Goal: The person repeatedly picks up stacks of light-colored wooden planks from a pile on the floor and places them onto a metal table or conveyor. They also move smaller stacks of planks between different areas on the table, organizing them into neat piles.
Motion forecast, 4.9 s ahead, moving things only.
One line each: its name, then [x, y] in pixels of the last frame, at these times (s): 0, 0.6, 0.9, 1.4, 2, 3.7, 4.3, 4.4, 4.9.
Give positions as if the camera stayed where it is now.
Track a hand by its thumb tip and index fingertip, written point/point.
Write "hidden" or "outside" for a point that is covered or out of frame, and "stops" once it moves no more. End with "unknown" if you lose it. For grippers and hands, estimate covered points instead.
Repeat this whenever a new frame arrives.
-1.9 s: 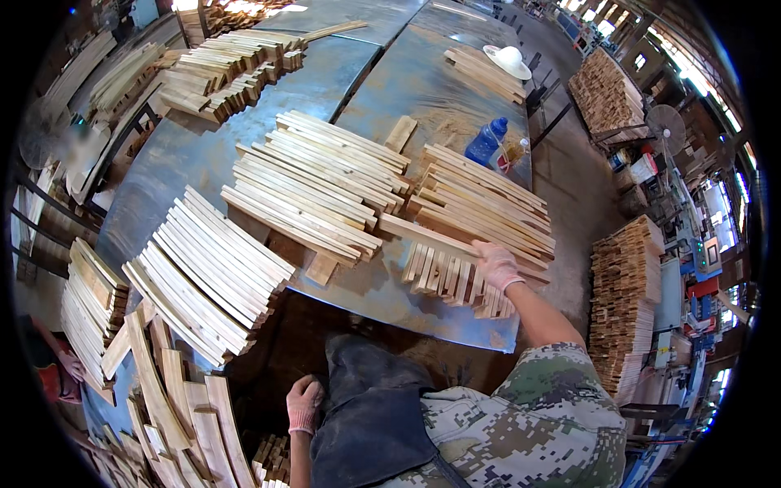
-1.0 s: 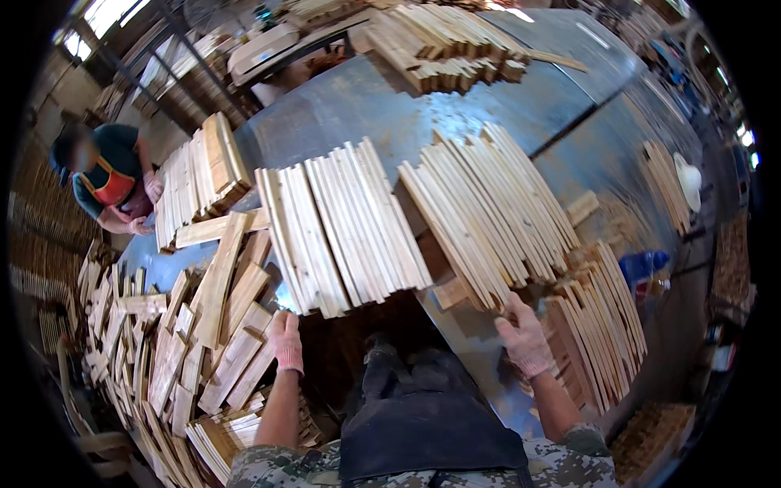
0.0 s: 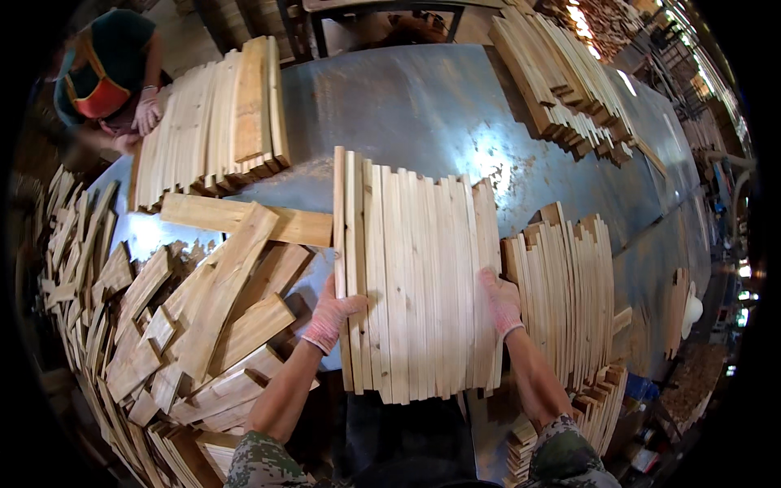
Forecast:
wide bundle of pale wooden slats: [419, 281] [353, 425] outside outside outside hidden hidden hidden hidden
left hand: [366, 299]/[348, 272] [339, 484]/[278, 446] outside outside outside unknown
right hand: [486, 271]/[483, 287] [455, 354]/[451, 357] [329, 482]/[336, 463] outside outside unknown

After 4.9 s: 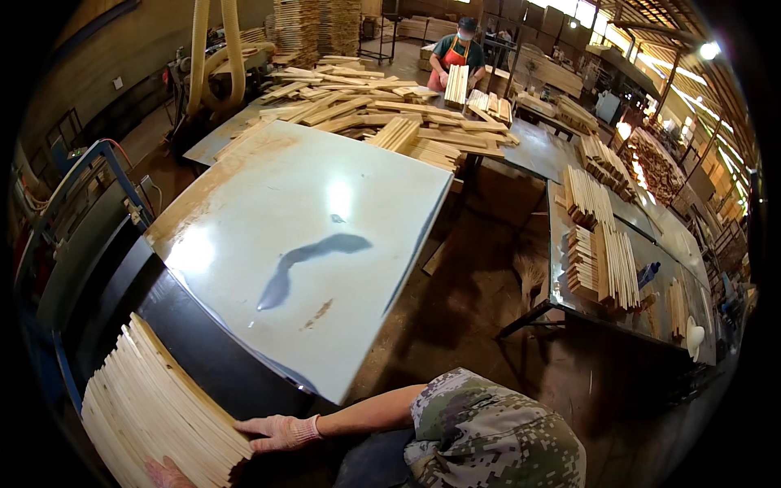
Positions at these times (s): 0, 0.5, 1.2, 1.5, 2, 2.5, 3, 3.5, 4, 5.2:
small bundle of pale wooden slats: [112, 439] [137, 474] stops
left hand: [166, 463]/[154, 462] outside [509, 476]/[508, 470] [535, 477]/[531, 469] [557, 472]/[553, 463] outside outside outside outside outside
right hand: [254, 446]/[237, 423] [403, 396]/[404, 391] [358, 453]/[360, 450] outside outside outside outside outside outside outside

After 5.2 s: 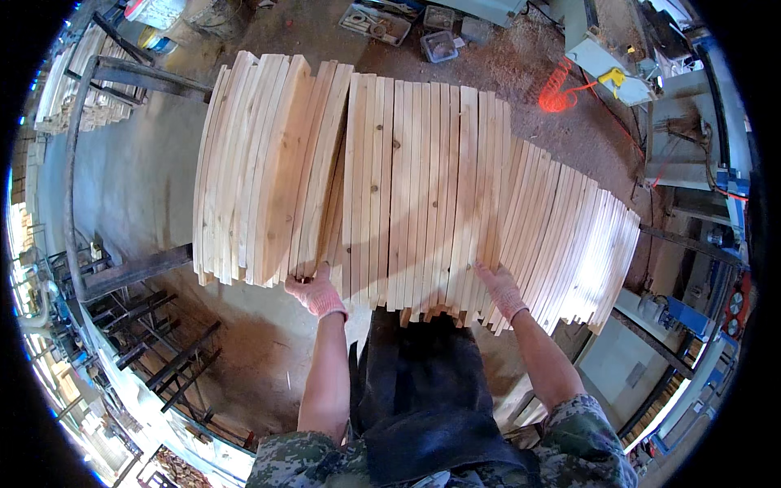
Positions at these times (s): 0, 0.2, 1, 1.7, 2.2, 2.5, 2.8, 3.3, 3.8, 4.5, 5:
wide bundle of knotty wooden slats: [421, 195] [421, 196] [415, 193] [428, 228] [438, 271] [523, 293] [607, 364] [587, 462] outside [590, 478] [613, 458]
left hand: [323, 261]/[297, 270] [322, 262]/[300, 270] [312, 185]/[311, 183] [319, 239]/[319, 228] [308, 258]/[312, 251] [408, 274]/[409, 268] [526, 366]/[527, 351] [598, 430]/[598, 425] [589, 487]/[597, 477] [610, 462]/[615, 451] [620, 453]/[632, 442]
right hand: [478, 263]/[484, 267] [479, 262]/[484, 265] [512, 218]/[515, 202] [508, 265]/[496, 254] [517, 318]/[498, 299] [566, 395]/[557, 361] [571, 467]/[579, 448] outside outside outside/[567, 487] [598, 473]/[598, 468]

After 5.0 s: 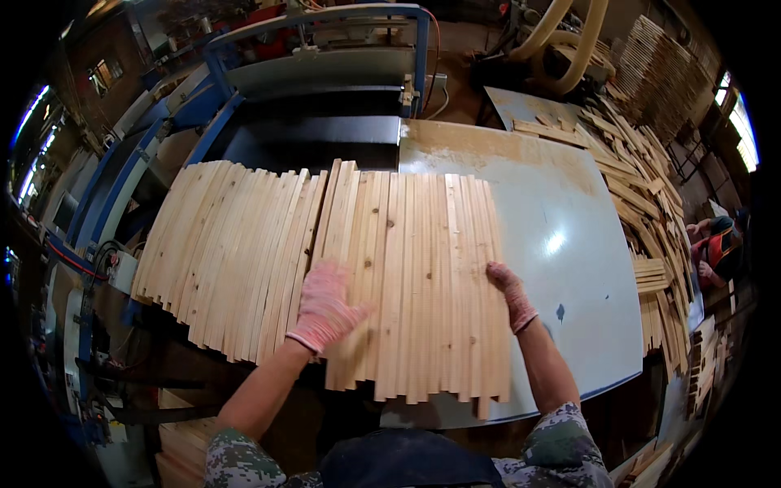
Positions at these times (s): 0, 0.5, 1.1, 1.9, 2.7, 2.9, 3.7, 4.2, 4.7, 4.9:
wide bundle of knotty wooden slats: [412, 283] [408, 271] [347, 182] stops
narrow bundle of wooden slats: hidden hidden [479, 290] [455, 402] stops
left hand: [371, 302]/[346, 269] [405, 306]/[376, 270] [449, 324]/[426, 269] [146, 279]/[121, 265] [134, 328]/[136, 324] [235, 427]/[238, 434] [281, 429]/[291, 425] [305, 448]/[306, 445] [317, 476]/[314, 472] [319, 466]/[319, 467]
right hand: [491, 266]/[483, 262] [480, 265]/[495, 248] [524, 285]/[531, 269] [384, 268]/[405, 242] [382, 302]/[377, 292] [356, 390]/[378, 369] [384, 484]/[393, 481] outside outside outside

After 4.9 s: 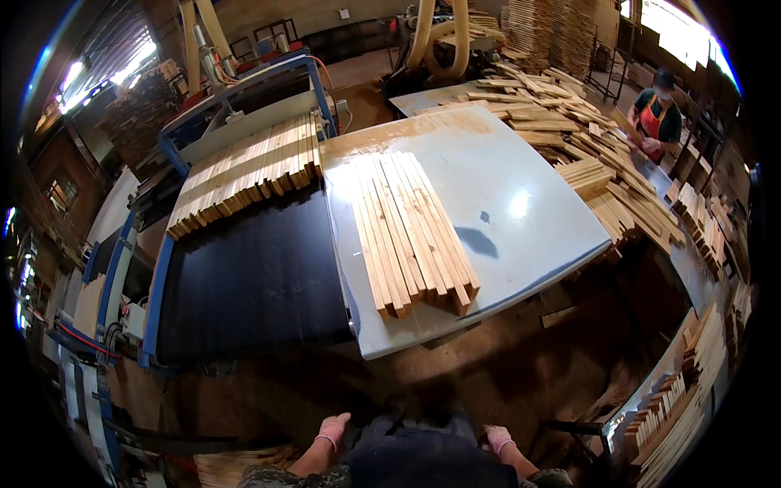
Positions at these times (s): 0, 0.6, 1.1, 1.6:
narrow bundle of wooden slats: [412, 232] [412, 232] [400, 220] [341, 239]
left hand: [347, 412]/[350, 421] [317, 323]/[338, 314] [385, 273]/[367, 255] [330, 276]/[305, 260]
right hand: [482, 444]/[481, 430] [531, 273]/[529, 272] [450, 195]/[456, 216] [374, 221]/[379, 230]

